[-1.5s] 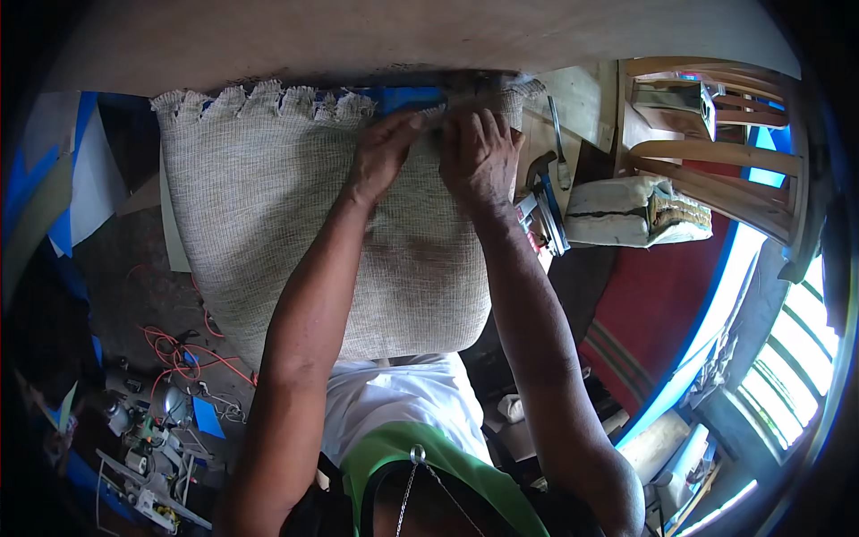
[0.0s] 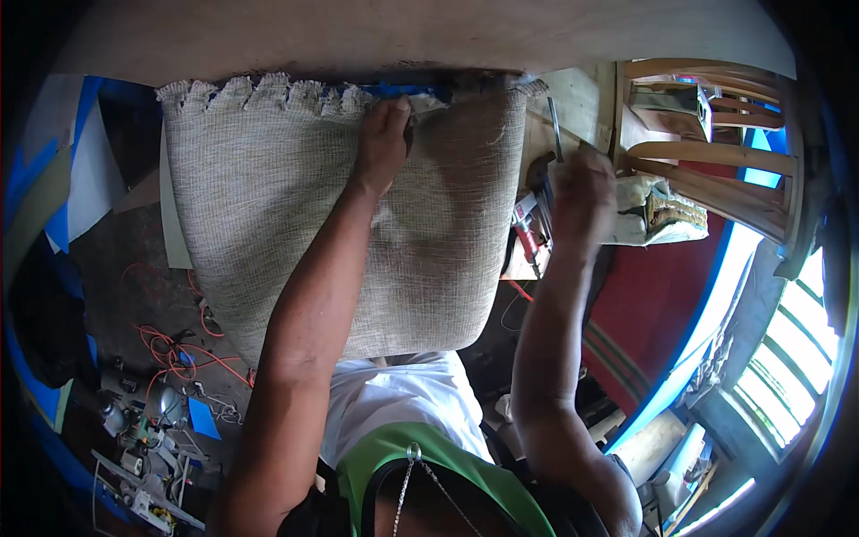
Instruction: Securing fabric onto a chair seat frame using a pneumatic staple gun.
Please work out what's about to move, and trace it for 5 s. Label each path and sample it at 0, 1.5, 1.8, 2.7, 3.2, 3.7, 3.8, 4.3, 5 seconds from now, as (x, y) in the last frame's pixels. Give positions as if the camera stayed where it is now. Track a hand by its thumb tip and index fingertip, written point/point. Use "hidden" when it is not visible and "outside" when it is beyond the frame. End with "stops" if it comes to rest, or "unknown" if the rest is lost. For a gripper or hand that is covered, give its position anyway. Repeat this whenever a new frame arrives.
beige woven upholstery fabric: (336, 215) (340, 211) (337, 213) (336, 217) (335, 214) (335, 217) (328, 219) (312, 221) (341, 214)
left hand: (404, 98)/(413, 112) (444, 102)/(446, 94) (432, 80)/(441, 81) (433, 86)/(449, 91) (429, 84)/(448, 90) (441, 95)/(452, 100) (440, 95)/(451, 100) (438, 93)/(448, 97) (449, 109)/(447, 111)
right hand: (582, 166)/(586, 157) (460, 130)/(458, 128) (635, 181)/(632, 179) (601, 134)/(599, 137) (457, 100)/(464, 91) (460, 99)/(471, 100) (459, 100)/(470, 101) (459, 109)/(470, 108) (540, 143)/(537, 135)

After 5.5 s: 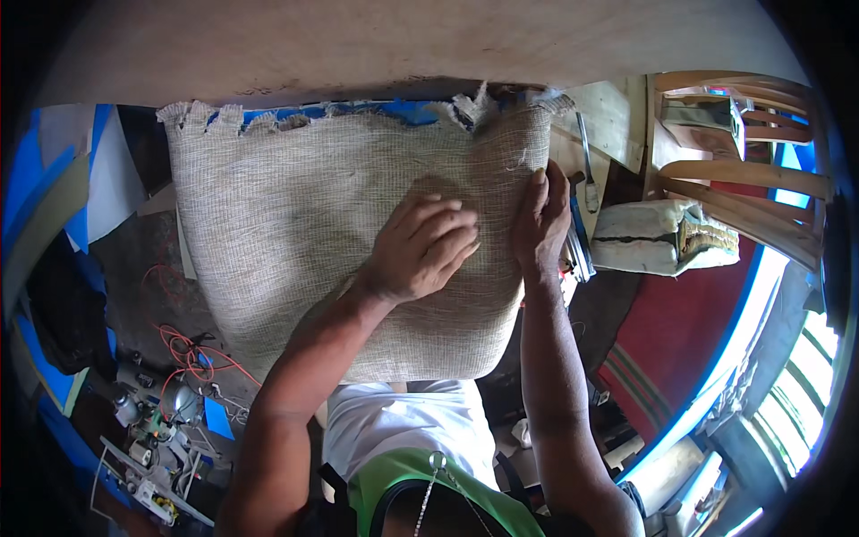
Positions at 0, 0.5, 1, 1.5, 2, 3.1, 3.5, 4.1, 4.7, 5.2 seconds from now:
left hand: (467, 244)/(469, 229) (445, 132)/(435, 112) (457, 109)/(448, 113) (446, 117)/(441, 109) (191, 151)/(174, 126) (304, 374)/(275, 351) (344, 378)/(304, 367) (327, 329)/(293, 303) (309, 213)/(275, 177) (316, 179)/(280, 141)
right hand: (539, 172)/(544, 157) (538, 173)/(543, 156) (542, 173)/(546, 160) (425, 218)/(422, 189) (270, 183)/(266, 167) (283, 139)/(265, 119) (282, 142)/(270, 117) (291, 141)/(276, 108) (284, 139)/(275, 111) (276, 128)/(275, 100)

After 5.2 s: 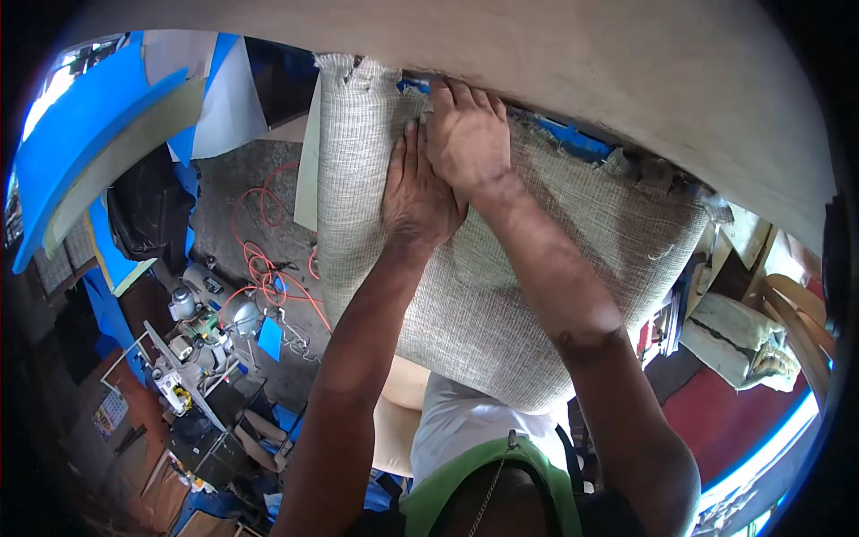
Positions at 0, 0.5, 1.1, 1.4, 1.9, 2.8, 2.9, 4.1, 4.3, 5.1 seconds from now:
beige woven upholstery fabric: (483, 242) (490, 246) (493, 247) (486, 248) (486, 240) (485, 247) (485, 241) (488, 239) (485, 239) (464, 225)
left hand: (466, 177)/(436, 126) (465, 180)/(454, 131) (456, 187)/(445, 137) (467, 179)/(453, 125) (460, 200)/(448, 139) (391, 124)/(330, 72) (384, 115)/(321, 89) (374, 102)/(322, 94) (378, 97)/(329, 75) (391, 79)/(347, 23)
right hand: (438, 115)/(442, 83) (390, 159)/(418, 109) (390, 149)/(418, 103) (393, 128)/(419, 92) (420, 103)/(433, 90) (407, 92)/(417, 82) (407, 90)/(416, 82) (389, 94)/(393, 83) (392, 87)/(397, 79) (408, 68)/(412, 63)

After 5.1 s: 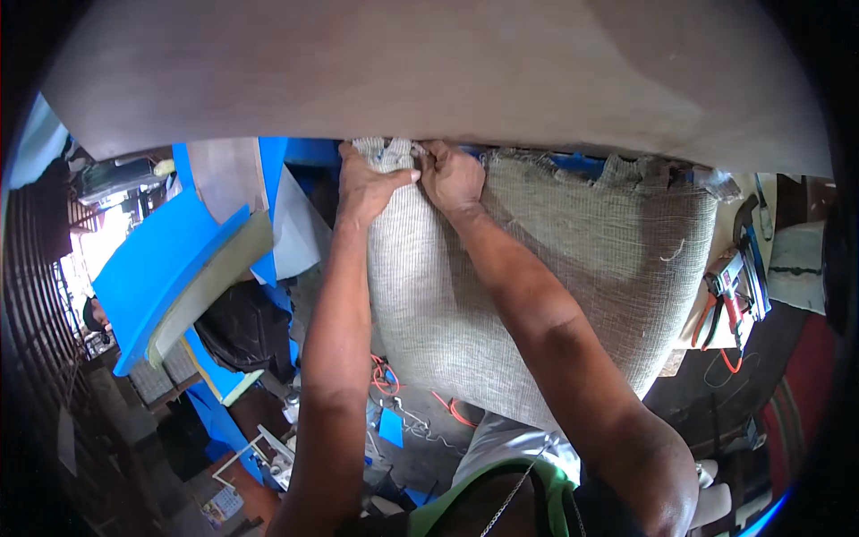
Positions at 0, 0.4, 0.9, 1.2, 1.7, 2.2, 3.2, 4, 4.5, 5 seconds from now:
beige woven upholstery fabric: (523, 275) (517, 283) (521, 278) (525, 278) (528, 283) (536, 286) (524, 283) (531, 288) (542, 288) (544, 288)
red and grey pneumatic staple gun: (732, 289) (732, 289) (732, 289) (732, 289) (732, 289) (732, 289) (757, 411) (448, 192) (441, 187) (436, 186)
left hand: (414, 172)/(359, 139) (411, 176)/(361, 152) (405, 165)/(362, 157) (402, 158)/(362, 154) (400, 161)/(362, 158) (391, 155)/(351, 150) (403, 156)/(358, 152) (398, 160)/(362, 155) (400, 155)/(362, 152) (403, 143)/(360, 152)
right hand: (425, 157)/(427, 151) (424, 152)/(425, 141) (424, 151)/(423, 139) (416, 150)/(422, 143) (395, 197)/(412, 162) (407, 253)/(410, 211) (741, 428)/(749, 410) (478, 168)/(450, 188) (462, 163)/(441, 183) (460, 162)/(434, 187)

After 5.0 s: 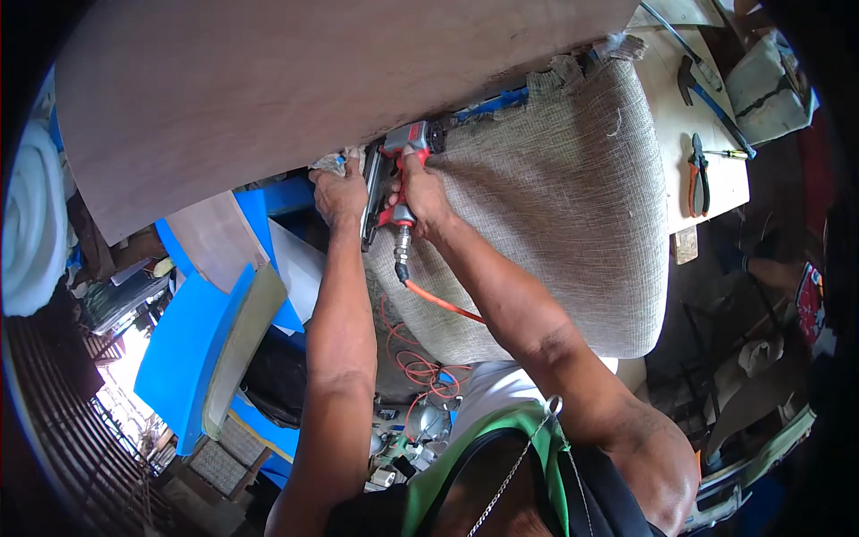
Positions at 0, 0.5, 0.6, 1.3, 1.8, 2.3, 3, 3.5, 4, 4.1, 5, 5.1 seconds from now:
beige woven upholstery fabric: (534, 226) (534, 230) (532, 229) (527, 232) (507, 231) (514, 234) (517, 234) (509, 234) (487, 259) (490, 251) stops
red and grey pneumatic staple gun: (396, 175) (397, 175) (400, 176) (392, 177) (434, 188) (384, 185) (375, 183) (361, 188) (475, 209) (585, 224) (674, 132) (674, 132)
left hand: (356, 153)/(324, 176) (352, 162)/(330, 160) (343, 156)/(318, 171) (346, 148)/(326, 160) (328, 184)/(331, 178) (338, 161)/(320, 172) (313, 162)/(329, 169) (315, 169)/(333, 172) (359, 207)/(327, 196) (444, 240)/(414, 211) (481, 174)/(433, 150) (480, 171)/(435, 149)
right hand: (408, 146)/(395, 177) (412, 144)/(398, 171) (414, 146)/(400, 175) (408, 144)/(394, 173) (456, 160)/(437, 185) (394, 153)/(383, 186) (386, 148)/(372, 176) (382, 148)/(368, 175) (515, 172)/(492, 192) (630, 203)/(593, 210) (668, 148)/(671, 134) (673, 137)/(671, 135)

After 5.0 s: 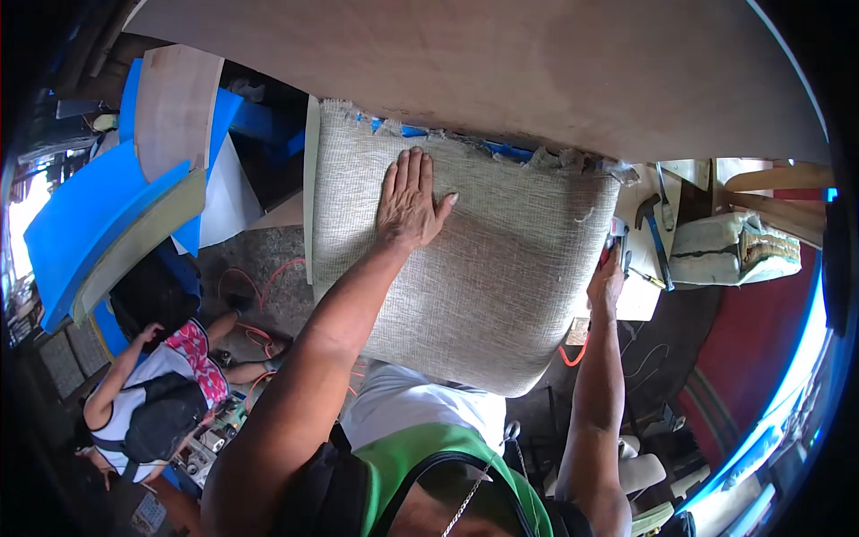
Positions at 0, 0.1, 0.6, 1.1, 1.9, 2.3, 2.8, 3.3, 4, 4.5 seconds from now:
beige woven upholstery fabric: (456, 255) (456, 255) (442, 248) (433, 244) (447, 246) (452, 245) (451, 248) (444, 247) (443, 244) (439, 240)
red and grey pneumatic staple gun: (616, 242) (616, 242) (600, 264) (600, 264) hidden hidden hidden hidden hidden hidden
left hand: (450, 194)/(423, 154) (450, 191)/(425, 153) (452, 156)/(444, 141) (513, 187)/(504, 149) (562, 172)/(556, 152) (566, 198)/(574, 181) (570, 179)/(565, 178) (570, 174)/(571, 172) (581, 249)/(585, 210) (586, 241)/(583, 191)
right hand: (603, 251)/(611, 243) (611, 245)/(610, 244) (529, 182)/(534, 156) (519, 259)/(522, 236) (600, 179)/(613, 181) (609, 186)/(622, 186) (594, 183)/(618, 183) (590, 167)/(625, 181) (595, 178)/(625, 189) (590, 178)/(623, 185)

